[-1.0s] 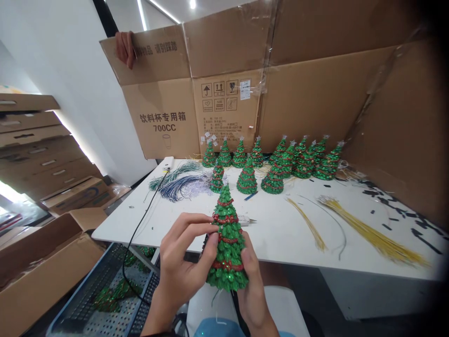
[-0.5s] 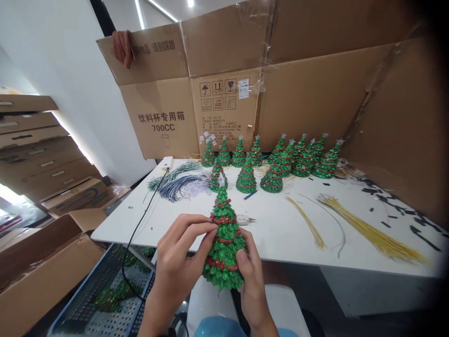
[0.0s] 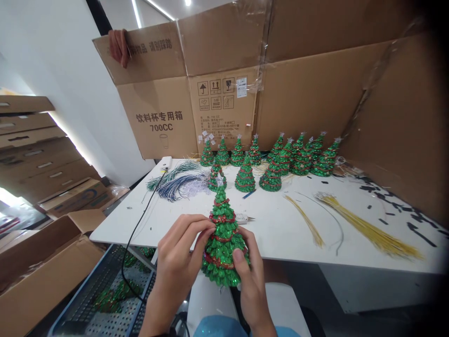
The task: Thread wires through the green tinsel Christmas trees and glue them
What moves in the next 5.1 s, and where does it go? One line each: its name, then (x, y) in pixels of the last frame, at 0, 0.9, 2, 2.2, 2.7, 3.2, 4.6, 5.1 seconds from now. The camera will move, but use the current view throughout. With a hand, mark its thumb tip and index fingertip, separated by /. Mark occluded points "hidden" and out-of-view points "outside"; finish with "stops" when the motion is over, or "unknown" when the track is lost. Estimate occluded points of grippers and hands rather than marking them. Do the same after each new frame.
green Christmas tree with red garland: (223, 242) (225, 242) (230, 245) (230, 246) (231, 246) (232, 243) (234, 246) (231, 249)
left hand: (207, 228)/(215, 229) (210, 231)/(218, 233) (217, 234)/(215, 228) (218, 236)/(213, 231) (217, 233)/(215, 231) (213, 236)/(220, 238) (220, 239)/(222, 215) (221, 239)/(221, 215)
right hand: (233, 245)/(233, 229) (237, 245)/(236, 231) (246, 253)/(242, 231) (245, 256)/(242, 232) (243, 259)/(242, 233) (244, 256)/(246, 232) (256, 251)/(242, 232) (246, 262)/(245, 235)

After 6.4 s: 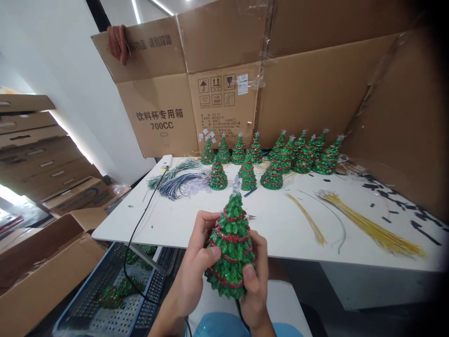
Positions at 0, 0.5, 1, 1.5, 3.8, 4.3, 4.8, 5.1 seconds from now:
green Christmas tree with red garland: (232, 247) (224, 237) (187, 218) (180, 217) (186, 224) (186, 226) (186, 220) (169, 215)
white hot glue gun: hidden (245, 219) (227, 224) (228, 225) hidden (236, 249) (234, 244) (248, 228)
left hand: (220, 245)/(220, 219) (216, 222)/(220, 214) (178, 212)/(178, 202) (174, 211)/(173, 200) (185, 221)/(187, 211) (184, 222)/(186, 213) (177, 210)/(183, 204) (154, 201)/(165, 199)

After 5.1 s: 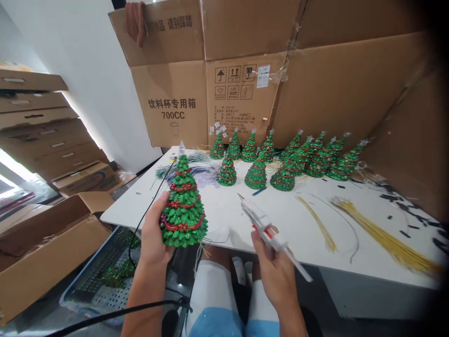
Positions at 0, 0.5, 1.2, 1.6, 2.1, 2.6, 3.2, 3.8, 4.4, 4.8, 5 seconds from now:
green Christmas tree with red garland: (183, 206) (195, 211) (203, 213) (201, 213) (195, 207) (202, 212) (213, 219) (223, 226) stops
white hot glue gun: (264, 227) (250, 225) (250, 222) (248, 223) (251, 218) stops
left hand: (170, 190)/(179, 190) (182, 193)/(189, 191) (190, 195)/(200, 194) (189, 195)/(196, 192) (183, 192)/(192, 194) (188, 197)/(195, 198) (200, 203)/(206, 194) (214, 206)/(221, 201) (221, 215)/(225, 207) (221, 213)/(223, 207) (218, 210)/(221, 206)
right hand: (254, 233)/(251, 231) (255, 232)/(259, 221) (253, 228)/(256, 222) (250, 231)/(249, 227) (255, 230)/(252, 227) (237, 238)/(217, 256) (243, 242)/(213, 240) (250, 235)/(248, 230) (247, 232)/(241, 232) (245, 228)/(239, 231) (249, 231)/(242, 238)

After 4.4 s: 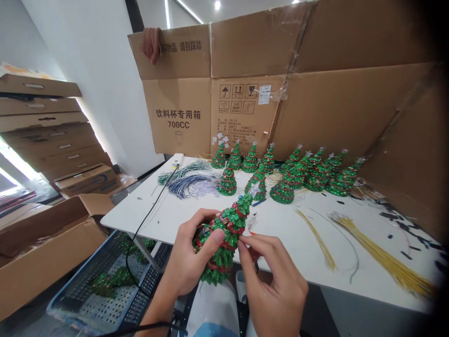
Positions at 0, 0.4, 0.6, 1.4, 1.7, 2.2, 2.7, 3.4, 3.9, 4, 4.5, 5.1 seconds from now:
green Christmas tree with red garland: (224, 238) (223, 236) (222, 236) (205, 225) (201, 224) (203, 225) (219, 226) (208, 230) (214, 234) (216, 234) (213, 229) (196, 232)
left hand: (221, 226)/(224, 218) (221, 224)/(223, 218) (218, 220)/(221, 216) (190, 205)/(203, 204) (187, 205)/(201, 200) (188, 205)/(202, 202) (205, 213)/(209, 203) (203, 224)/(206, 207) (200, 231)/(203, 202) (198, 229)/(200, 198) (196, 217)/(198, 195) (172, 210)/(186, 198)
right hand: (245, 244)/(239, 244) (243, 240)/(237, 242) (246, 243)/(240, 250) (260, 246)/(255, 256) (240, 242)/(230, 259) (240, 252)/(216, 267) (236, 252)/(223, 259) (245, 250)/(227, 245) (242, 265)/(229, 255) (241, 269)/(228, 261) (217, 263)/(214, 269) (214, 283)/(208, 275)

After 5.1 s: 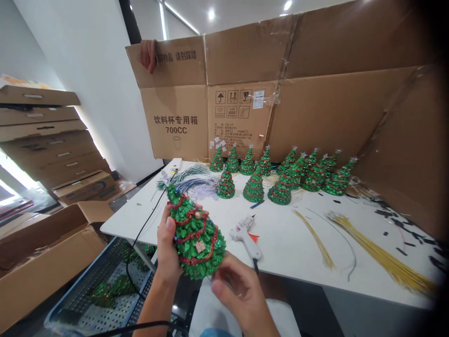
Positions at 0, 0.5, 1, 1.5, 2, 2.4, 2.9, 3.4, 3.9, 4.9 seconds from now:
green Christmas tree with red garland: (194, 235) (171, 237) (160, 232) (163, 232) (170, 234) (197, 249) (211, 258) (213, 262) (218, 264) (236, 274)
thin yellow wire: hidden hidden hidden (315, 229) (316, 201) (301, 210) (300, 195) (280, 195) (266, 220) (286, 243)
left hand: (171, 214)/(184, 203) (141, 217)/(163, 200) (126, 214)/(153, 199) (130, 213)/(155, 199) (142, 211)/(165, 198) (180, 215)/(202, 209) (200, 217)/(221, 219) (205, 217)/(224, 224) (216, 219)/(229, 219) (240, 230)/(250, 235)
right hand: (213, 285)/(207, 277) (294, 214)/(294, 222) unknown

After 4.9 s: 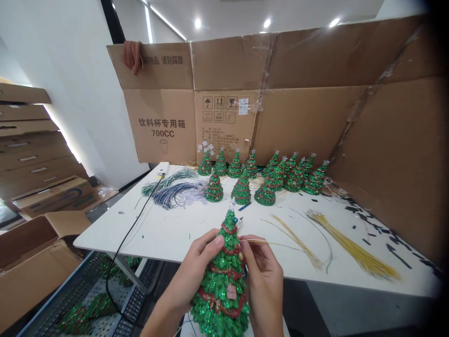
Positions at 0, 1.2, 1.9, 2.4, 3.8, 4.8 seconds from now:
green Christmas tree with red garland: (224, 279) (220, 269) (213, 262) (213, 261) (210, 244) (211, 243)
thin yellow wire: (270, 243) (301, 275) (287, 284) (270, 287) (262, 292) (252, 295)
left hand: (227, 234)/(237, 238) (224, 234)/(226, 241) (216, 230)/(218, 233) (218, 231)/(219, 234) (217, 240)/(214, 225) (216, 240)/(213, 225)
right hand: (241, 239)/(239, 240) (246, 253)/(244, 252) (239, 256)/(237, 257) (232, 258)/(229, 259) (226, 261)/(229, 257) (222, 260)/(221, 264)

